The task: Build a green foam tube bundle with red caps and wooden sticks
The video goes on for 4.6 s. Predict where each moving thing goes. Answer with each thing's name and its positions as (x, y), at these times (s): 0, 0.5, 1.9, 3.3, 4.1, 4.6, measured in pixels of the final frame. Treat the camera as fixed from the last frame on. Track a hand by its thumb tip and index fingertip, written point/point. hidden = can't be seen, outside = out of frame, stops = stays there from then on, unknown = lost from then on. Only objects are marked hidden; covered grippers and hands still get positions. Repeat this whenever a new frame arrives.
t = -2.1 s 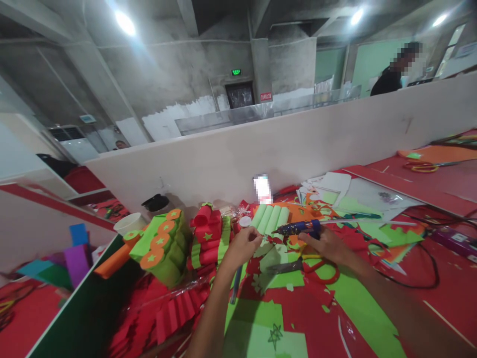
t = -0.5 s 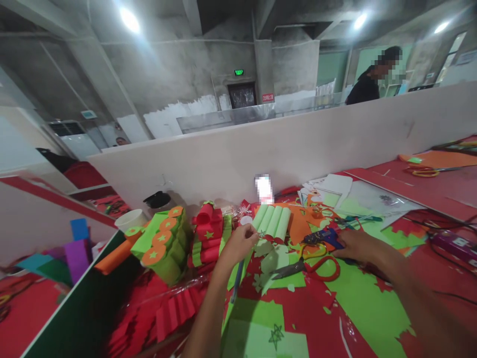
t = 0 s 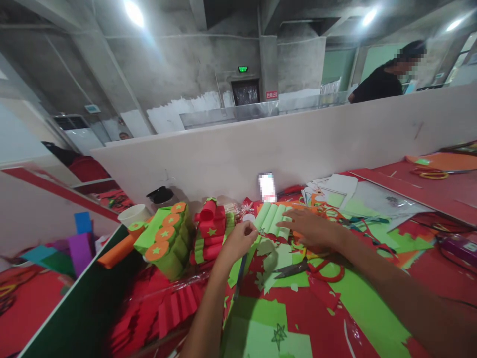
left hand: (257, 232)/(256, 237) (255, 231)/(254, 235) (248, 230)/(247, 233) (251, 233)/(251, 237) (254, 234)/(255, 237) (253, 223)/(253, 223)
right hand: (301, 236)/(280, 227) (284, 236)/(265, 229) (283, 228)/(267, 220) (280, 233)/(263, 227) (280, 234)/(262, 228) (282, 228)/(268, 223)

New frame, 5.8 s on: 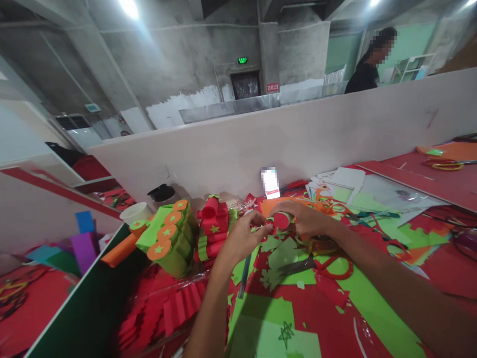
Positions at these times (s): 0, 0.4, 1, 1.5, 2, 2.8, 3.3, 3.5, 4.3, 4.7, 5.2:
light green foam tube bundle with red caps: (275, 223) (274, 223) (282, 222) (280, 201) (277, 204) (269, 216) stops
small green foam star: hidden (271, 224) (285, 219) (284, 198) (280, 202) hidden hidden hidden hidden hidden hidden
small green foam star: hidden hidden hidden hidden hidden outside outside outside (267, 271) (270, 241) (273, 236)
left hand: (272, 225)/(268, 226) (255, 213)/(257, 216) (255, 224)/(251, 230) (265, 239)/(259, 237) (259, 238)/(263, 237) (270, 272)/(273, 273) (252, 267)/(257, 272) (249, 266)/(259, 267) (257, 255)/(262, 259) (266, 238)/(271, 243) (271, 235)/(271, 237)
right hand: (282, 228)/(271, 221) (287, 226)/(273, 216) (294, 223)/(281, 209) (292, 204)/(285, 189) (287, 208)/(283, 195) (295, 225)/(272, 218) (285, 283)/(287, 287) (267, 351)/(262, 342) (263, 326)/(262, 324) (277, 243)/(272, 242) (278, 236)/(275, 235)

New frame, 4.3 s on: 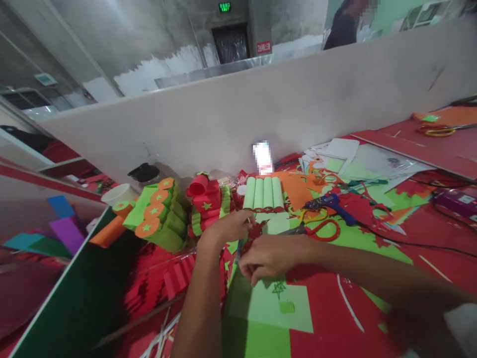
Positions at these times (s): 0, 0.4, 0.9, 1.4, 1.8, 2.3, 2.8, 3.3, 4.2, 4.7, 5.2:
blue hot glue gun: (326, 202) (326, 202) (326, 202) (326, 202) (326, 202) (329, 202) (331, 203) (324, 201) (327, 196) (332, 174) (334, 164)
small green foam star: (258, 240) (261, 213) (264, 208) (263, 205) (261, 204) (262, 208) (262, 212) (266, 211) (270, 206) stops
left hand: (249, 227)/(255, 230) (257, 210)/(262, 215) (262, 207)/(263, 209) (262, 200)/(262, 205) (265, 209)/(263, 205) (258, 208)/(262, 206) (262, 210)/(259, 213) (264, 211)/(262, 214) (269, 206)/(265, 209) stops
right hand: (256, 285)/(256, 284) (269, 214)/(263, 214) (270, 208)/(267, 208) (270, 204)/(267, 207) (269, 201)/(262, 202) (275, 197)/(269, 193) (310, 199)/(310, 196) (325, 206)/(341, 207) (334, 199)/(344, 205) (342, 183)/(333, 181) (330, 180)/(331, 178)

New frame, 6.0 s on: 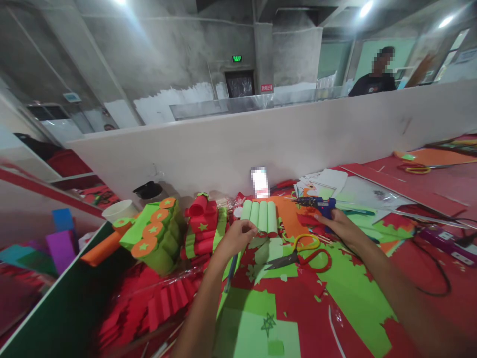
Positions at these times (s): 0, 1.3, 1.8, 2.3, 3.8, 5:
blue hot glue gun: (319, 204) (296, 214) (296, 215) (295, 216) (292, 230) (293, 228)
small green foam star: (262, 234) (281, 236) (282, 238) (282, 239) (264, 230) (264, 229)
left hand: (257, 231)/(257, 235) (279, 233)/(278, 237) (279, 241)/(280, 242) (277, 241)/(280, 242) (260, 229)/(258, 233) (259, 229)/(258, 232)
right hand: (314, 216)/(312, 212) (285, 233)/(284, 232) (285, 234)/(288, 234) (286, 235)/(288, 235) (291, 236)/(292, 237) (290, 234)/(292, 237)

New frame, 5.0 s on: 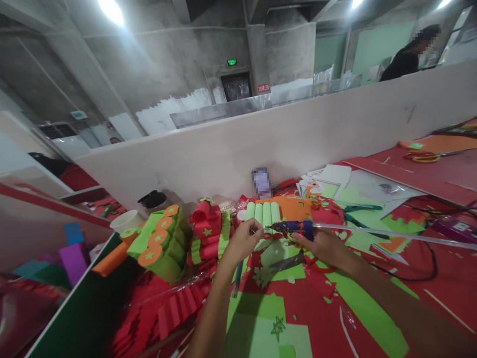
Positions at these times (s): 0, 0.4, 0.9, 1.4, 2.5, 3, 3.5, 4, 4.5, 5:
blue hot glue gun: (297, 228) (301, 225) (291, 186) (266, 185) (281, 197) (286, 222) stops
small green foam star: (268, 231) (265, 230) (264, 230) (263, 231) (256, 229) stops
left hand: (262, 232)/(262, 234) (260, 231)/(260, 234) (258, 232)/(260, 234) (258, 232)/(260, 235) (253, 230)/(253, 233) (253, 231)/(254, 233) (255, 232)/(255, 233) (257, 232)/(257, 235) (255, 231)/(256, 234) (253, 231)/(254, 232)
right hand: (295, 235)/(296, 237) (298, 236)/(298, 238) (286, 206)/(288, 206) (265, 196)/(269, 198) (284, 203)/(287, 216) (289, 227)/(298, 235) stops

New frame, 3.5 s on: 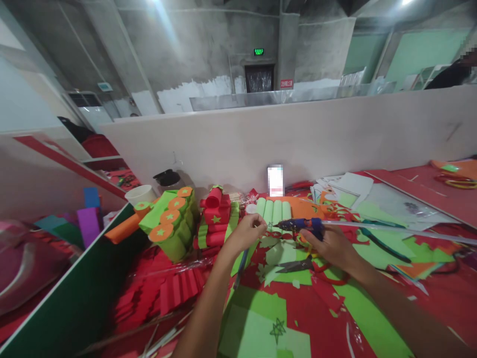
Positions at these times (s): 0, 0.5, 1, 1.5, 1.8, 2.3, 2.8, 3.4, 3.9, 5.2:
blue hot glue gun: (303, 226) (302, 225) (303, 226) (305, 226) (322, 215) (372, 162) (340, 192) (321, 210) (325, 210) (325, 210)
left hand: (266, 228)/(266, 230) (268, 229)/(268, 232) (266, 228)/(266, 230) (263, 227)/(264, 228) (264, 225)/(263, 227) (264, 223)/(263, 226) (264, 225)/(263, 228) (263, 225)/(262, 228) (261, 225)/(260, 227) (245, 225)/(244, 227)
right hand: (303, 231)/(310, 243) (301, 231)/(308, 243) (301, 231)/(307, 242) (304, 233)/(311, 242) (325, 225)/(315, 234) (375, 193)/(368, 190) unknown

